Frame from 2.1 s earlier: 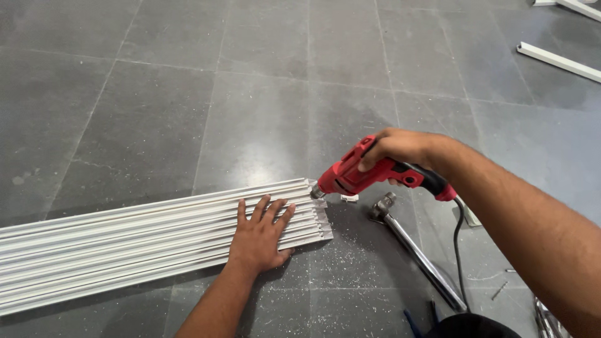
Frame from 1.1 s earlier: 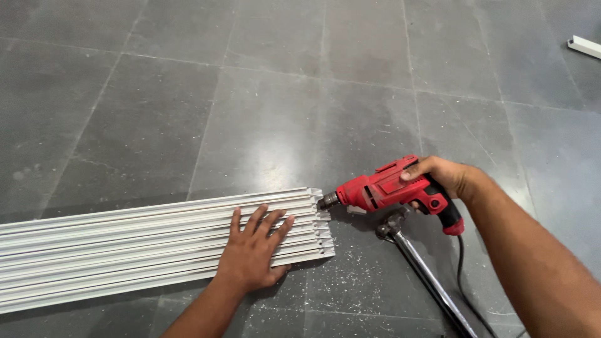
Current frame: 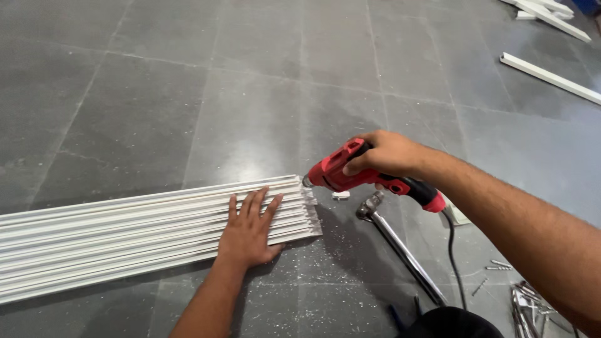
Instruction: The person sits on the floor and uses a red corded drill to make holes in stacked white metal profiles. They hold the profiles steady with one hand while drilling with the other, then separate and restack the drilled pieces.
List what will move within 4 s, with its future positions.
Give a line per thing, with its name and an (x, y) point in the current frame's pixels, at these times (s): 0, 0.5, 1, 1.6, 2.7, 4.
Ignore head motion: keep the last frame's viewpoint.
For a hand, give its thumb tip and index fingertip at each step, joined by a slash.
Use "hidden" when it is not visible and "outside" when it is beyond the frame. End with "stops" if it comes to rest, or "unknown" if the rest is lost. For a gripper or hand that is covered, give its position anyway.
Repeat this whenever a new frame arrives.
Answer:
red corded drill: (362, 172) (354, 172) (344, 170) (338, 171) (318, 177) (321, 171)
right hand: (348, 171)/(347, 160) (338, 170)/(342, 158) (324, 169)/(326, 160) (319, 165)/(326, 161) (311, 179)/(316, 168) (315, 171)/(315, 163)

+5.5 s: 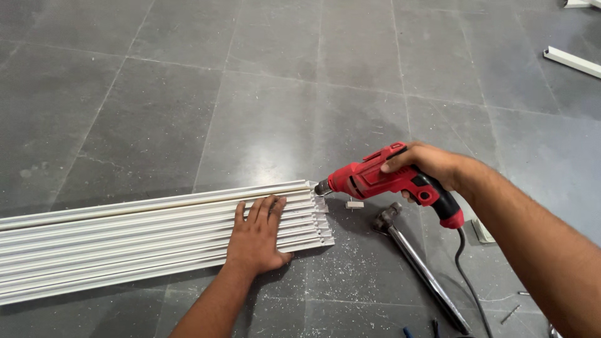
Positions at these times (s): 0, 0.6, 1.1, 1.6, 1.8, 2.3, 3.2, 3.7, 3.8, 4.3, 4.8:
red corded drill: (387, 178) (395, 207) (420, 188) (367, 173) (363, 171) (356, 163) (355, 164) (335, 166) (336, 167) (324, 171) (328, 167)
left hand: (288, 258)/(280, 199) (287, 261)/(280, 201) (286, 212)/(272, 185) (274, 189)/(267, 187) stops
right hand: (385, 168)/(380, 172) (412, 193)/(397, 203) (430, 187)/(419, 175) (353, 173)/(351, 154) (344, 170)/(345, 154) (331, 159)/(338, 151) (331, 160)/(338, 151) (319, 163)/(326, 156) (318, 163)/(328, 157) (316, 169)/(319, 161) (320, 164)/(326, 158)

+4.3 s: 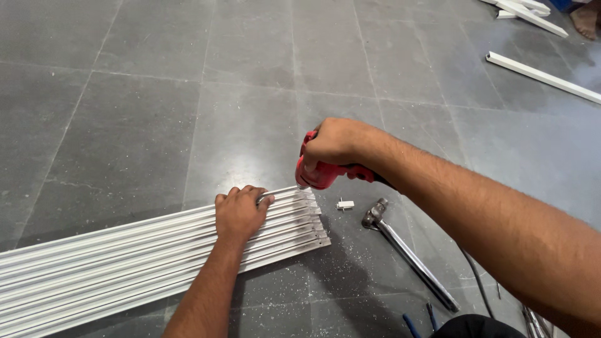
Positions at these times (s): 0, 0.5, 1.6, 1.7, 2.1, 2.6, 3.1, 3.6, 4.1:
red corded drill: (326, 173) (329, 169) (358, 163) (360, 164) (370, 167) (374, 174) (371, 183) (392, 194) (408, 221)
right hand: (320, 171)/(320, 164) (323, 167)/(326, 161) (342, 158)/(342, 157) (348, 159)/(347, 158) (363, 160)/(361, 163) (376, 164)/(372, 169) (385, 171)/(373, 182) (412, 185)/(395, 194) (429, 222)/(410, 217)

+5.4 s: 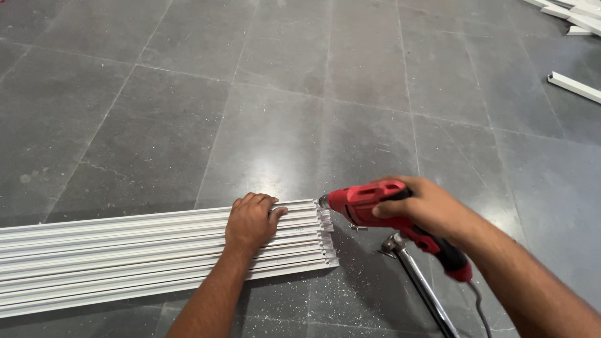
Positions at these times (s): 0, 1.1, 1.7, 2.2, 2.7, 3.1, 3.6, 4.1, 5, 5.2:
red corded drill: (385, 208) (474, 266) hidden hidden hidden hidden (503, 279) stops
stack of short white profiles: hidden hidden outside outside outside outside outside outside (193, 324) (250, 308)
left hand: (286, 211)/(274, 203) (277, 206)/(267, 192) outside outside outside outside outside/(89, 310) outside/(145, 265) outside/(243, 301) outside/(299, 283)
right hand: (377, 211)/(378, 190) (505, 264)/(476, 254) (394, 239)/(391, 237) (218, 293)/(234, 248) outside outside outside outside (270, 274)/(269, 250) (334, 251)/(331, 234)

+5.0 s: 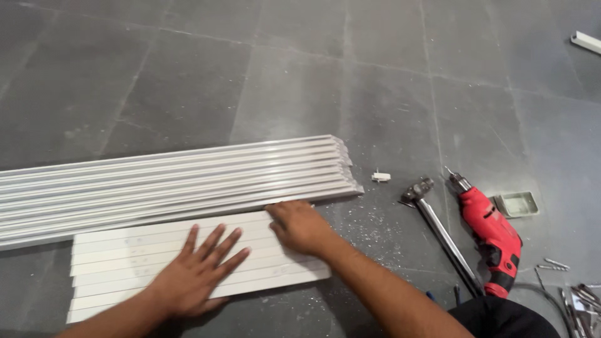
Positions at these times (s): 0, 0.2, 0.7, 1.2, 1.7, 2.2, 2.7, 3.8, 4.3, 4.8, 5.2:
red corded drill: (490, 228) (490, 228) (490, 228) (486, 218) (513, 215) (560, 238) (424, 285) (370, 267) (349, 265) (342, 264) (350, 261)
stack of short white profiles: (199, 261) (252, 249) (251, 242) (246, 248) (251, 249) (244, 250) (229, 248) (222, 243) stops
left hand: (227, 302)/(245, 250) (280, 284)/(298, 234) (302, 266)/(292, 211) (302, 238)/(286, 203) (306, 237)/(290, 203) (303, 228)/(286, 199) (306, 221)/(281, 195) stops
right hand: (271, 226)/(270, 206) (332, 206)/(329, 192) (355, 209)/(348, 193) (496, 208)/(535, 216) (518, 216)/(502, 220) (558, 230)/(528, 183) (432, 290)/(417, 228) (389, 278)/(386, 223) (396, 281)/(373, 226) (397, 276)/(365, 234) (395, 261)/(357, 233)

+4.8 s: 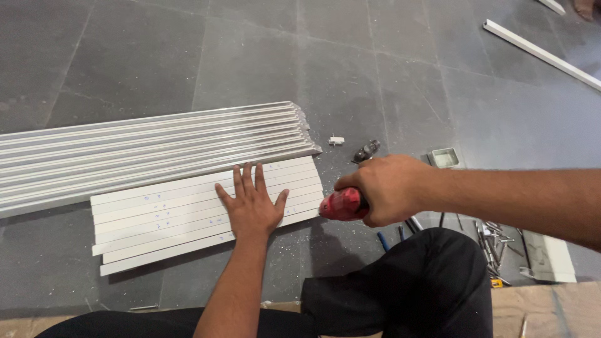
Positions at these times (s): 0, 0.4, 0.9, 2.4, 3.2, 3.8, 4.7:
red corded drill: (347, 204) (347, 203) (359, 197) (373, 186) (354, 189) (347, 198) (366, 182)
right hand: (374, 222)/(344, 193) (371, 211)/(336, 193) (385, 215)/(344, 184) (388, 206)/(360, 168) (368, 212)/(345, 178) (372, 211)/(340, 180) (376, 203)/(353, 164)

